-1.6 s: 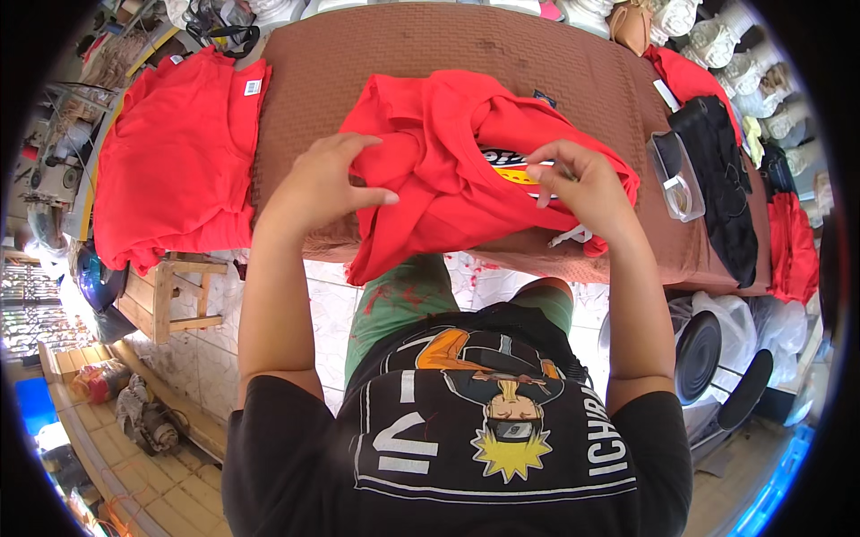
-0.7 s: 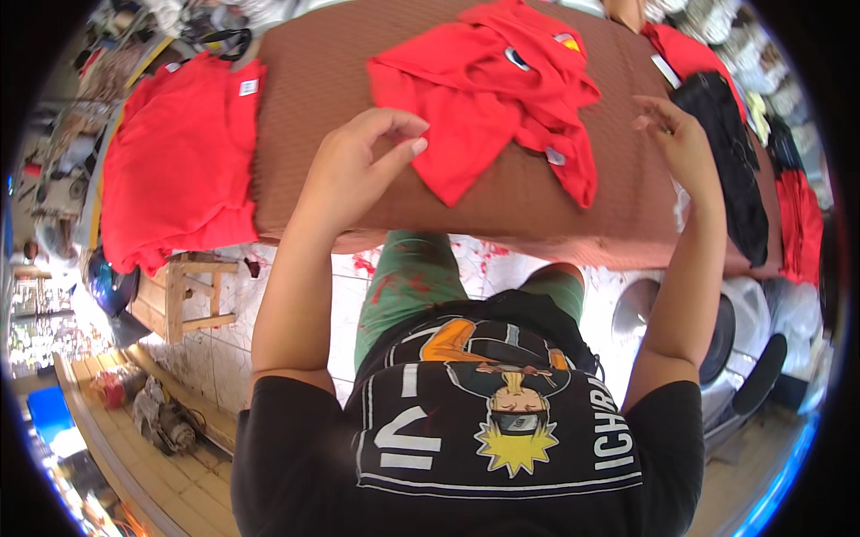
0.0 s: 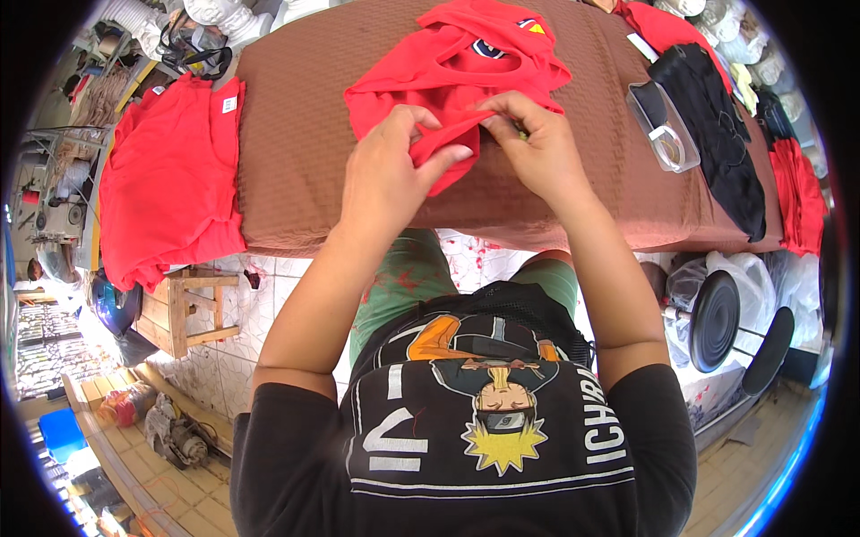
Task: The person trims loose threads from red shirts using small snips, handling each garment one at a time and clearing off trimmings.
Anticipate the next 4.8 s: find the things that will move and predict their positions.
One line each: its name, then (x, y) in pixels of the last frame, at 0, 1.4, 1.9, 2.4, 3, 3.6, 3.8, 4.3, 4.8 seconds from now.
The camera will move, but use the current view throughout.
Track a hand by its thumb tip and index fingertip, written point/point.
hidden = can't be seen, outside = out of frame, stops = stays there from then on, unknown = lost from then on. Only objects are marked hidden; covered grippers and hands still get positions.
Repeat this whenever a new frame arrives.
red sleeveless shirt: (460, 78) outside outside (357, 71) (402, 87) (434, 112) (432, 112) (428, 116) (432, 120)
small thread snips with white ribbon: (519, 128) hidden hidden hidden (583, 154) (556, 181) (558, 186) (567, 174) (551, 183)

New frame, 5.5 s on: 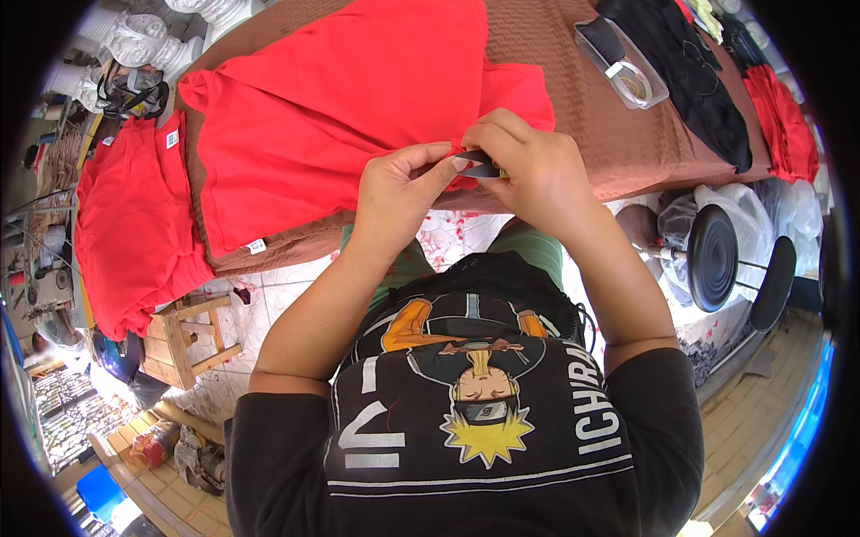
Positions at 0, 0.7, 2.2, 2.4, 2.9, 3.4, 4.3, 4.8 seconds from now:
red sleeveless shirt: (349, 107) (348, 110) (314, 84) (402, 116) (331, 117) (339, 125) (321, 127) (323, 125)
small thread snips with white ribbon: (485, 166) (493, 147) (565, 98) (533, 51) (486, 65) (442, 81) (541, 105) (526, 127)
left hand: (459, 158)/(463, 149) (448, 147)/(459, 142) (471, 25)/(455, 9) (469, 9)/(457, 1) (402, 70)/(424, 77) (450, 194)/(429, 204) (446, 114)/(445, 98) (446, 126)/(438, 106)
right hand: (480, 166)/(476, 140) (489, 161)/(482, 135) (517, 81)/(542, 63) (499, 45)/(525, 25) (479, 263)/(469, 233) (424, 94)/(436, 78) (488, 109)/(483, 71) (484, 120)/(481, 96)

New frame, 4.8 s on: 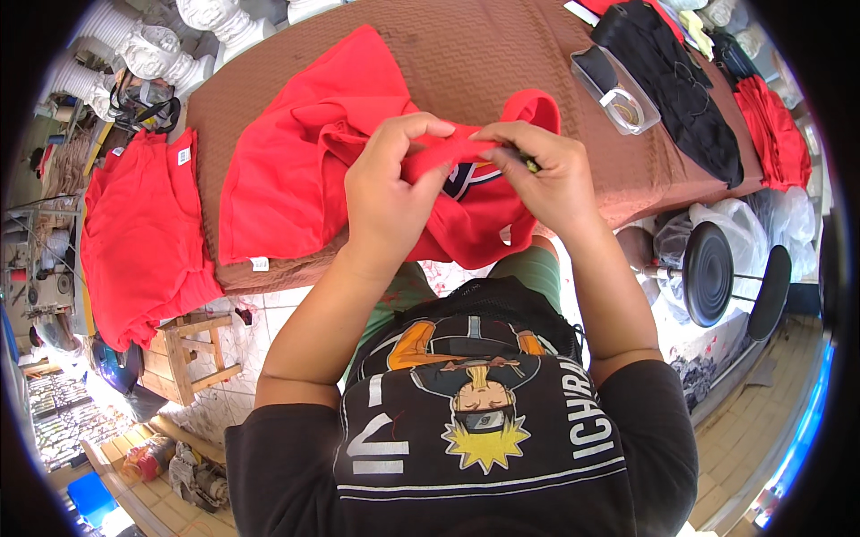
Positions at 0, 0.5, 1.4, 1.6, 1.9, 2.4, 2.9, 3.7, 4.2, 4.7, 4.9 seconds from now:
red sleeveless shirt: (339, 154) (345, 153) (351, 153) (354, 152) (350, 152) (353, 153) (383, 143) (385, 139) (383, 148) (386, 140) (389, 140)
small thread snips with white ribbon: (524, 158) (528, 166) (535, 159) (531, 159) (527, 147) (523, 159) (592, 106) (517, 174) (617, 145) (475, 179) (481, 180)
left hand: (451, 158)/(445, 141) (452, 150)/(457, 141) (466, 165)/(466, 152) (472, 166)/(474, 145) (471, 162)/(463, 137) (469, 159)/(461, 134) outside (411, 58)/(400, 33) (358, 196)/(346, 174) (390, 191)/(379, 152) (443, 204)/(438, 166)
right hand: (486, 153)/(484, 130) (479, 157)/(480, 130) (506, 162)/(501, 132) (495, 161)/(493, 131) (496, 145)/(506, 116) (500, 171)/(504, 140) (570, 113)/(587, 85) (503, 177)/(504, 163) (591, 120)/(594, 98) (438, 188)/(434, 186) (442, 187)/(437, 185)

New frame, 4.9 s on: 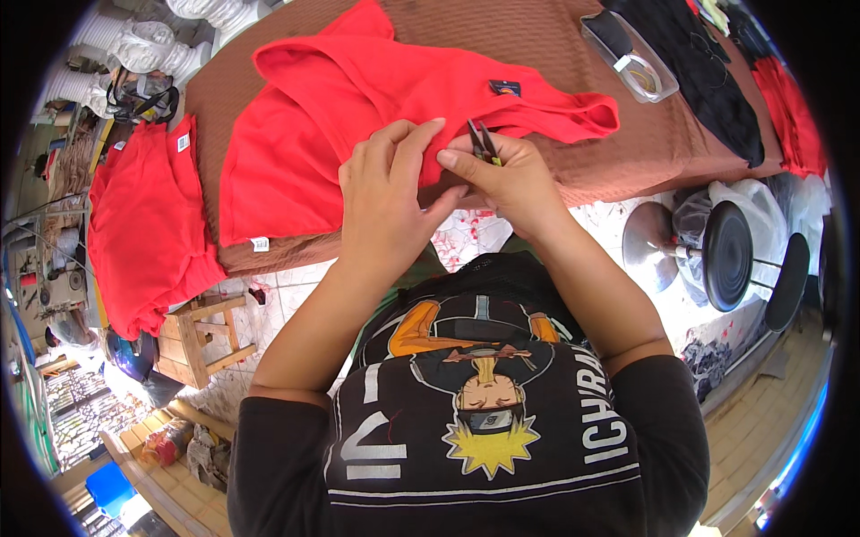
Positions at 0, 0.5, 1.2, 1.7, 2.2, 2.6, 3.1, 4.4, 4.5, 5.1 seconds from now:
red sleeveless shirt: (383, 107) (398, 123) (391, 107) (392, 119) (484, 52) (401, 63) (416, 44) (478, 61) (485, 17) (508, 47)
small thread snips with white ribbon: (486, 146) (585, 95) (608, 52) (474, 164) (501, 149) (529, 135) (568, 116) (603, 89) (582, 101) (798, 154)
left hand: (446, 173)/(437, 132) (300, 85)/(314, 83) outside (344, 128)/(329, 63) (335, 112)/(326, 92) (307, 110)/(290, 83) (445, 107)/(443, 95) (480, 27)/(471, 26) (486, 67)/(495, 40) (195, 85)/(189, 77)
right hand: (442, 155)/(438, 153) (554, 102)/(551, 112) (579, 46)/(588, 27) (459, 169)/(449, 142) unknown

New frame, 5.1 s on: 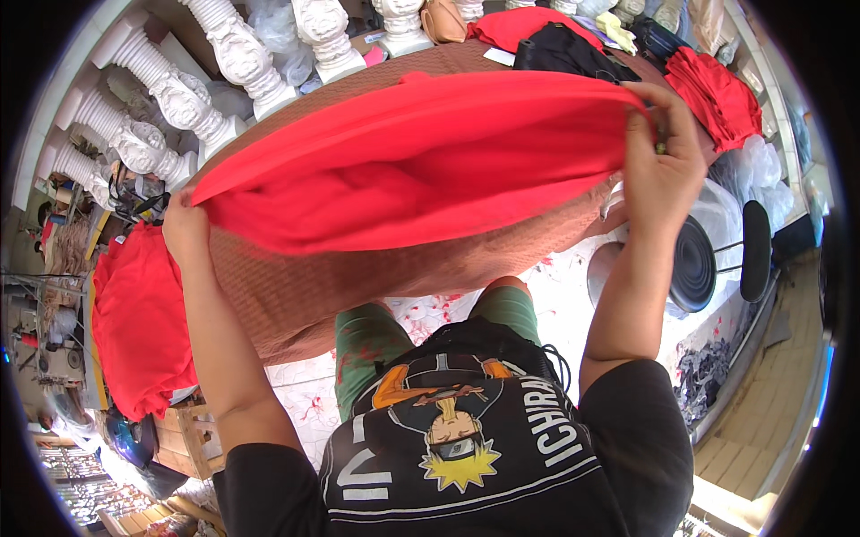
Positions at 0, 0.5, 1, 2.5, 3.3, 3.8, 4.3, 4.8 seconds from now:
red sleeveless shirt: (417, 161) (338, 257) (291, 54) (374, 211) (370, 212) (369, 200) (375, 187) (386, 187)
small thread snips with white ribbon: (660, 138) hidden hidden (495, 223) (490, 220) (441, 230) (435, 175) (457, 173)
left hand: (196, 196)/(190, 189) (109, 216)/(115, 192) (35, 217)/(32, 205) (386, 270)/(367, 236) (342, 290)/(338, 276) (281, 235)/(279, 224) (306, 234)/(315, 220) (301, 230)/(354, 238)
right hand: (636, 111)/(635, 90) (674, 5)/outside (690, 3)/outside (485, 226)/(478, 207) (475, 228)/(477, 211) (416, 239)/(414, 216) (400, 184)/(399, 188) (427, 176)/(428, 182)

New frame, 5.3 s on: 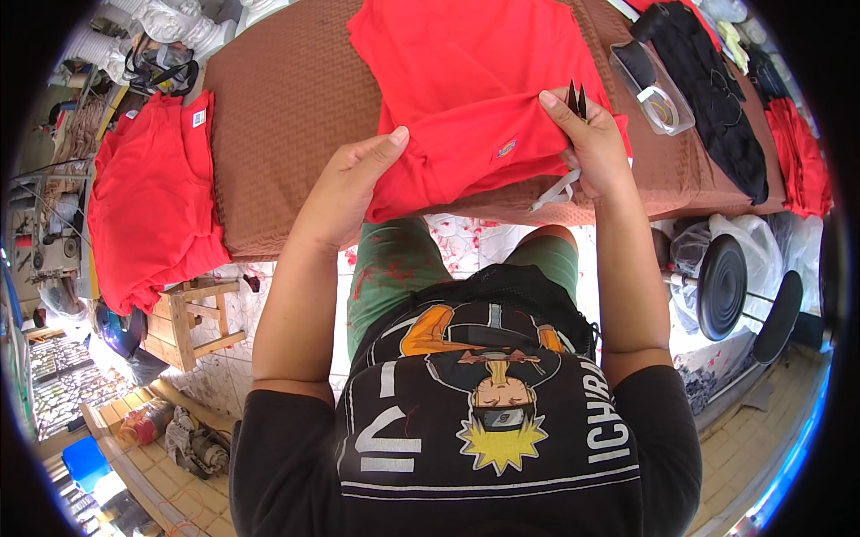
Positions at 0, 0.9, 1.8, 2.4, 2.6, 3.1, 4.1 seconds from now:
red sleeveless shirt: (481, 87) (490, 65) (451, 20) (483, 109) (483, 109) (468, 70) (430, 98)
small thread snips with white ribbon: (578, 105) (488, 139) hidden hidden (692, 152) (692, 146) hidden
left hand: (403, 134)/(430, 142) (406, 30)/(402, 22) outside (449, 215)/(450, 215) (438, 193)/(435, 203) (243, 91)/(264, 71) (161, 120)/(175, 104)
right hand: (541, 95)/(539, 103) (460, 143)/(462, 135) (563, 104)/(568, 90) (697, 162)/(698, 153) (670, 134)/(670, 125) (665, 121)/(663, 108) outside

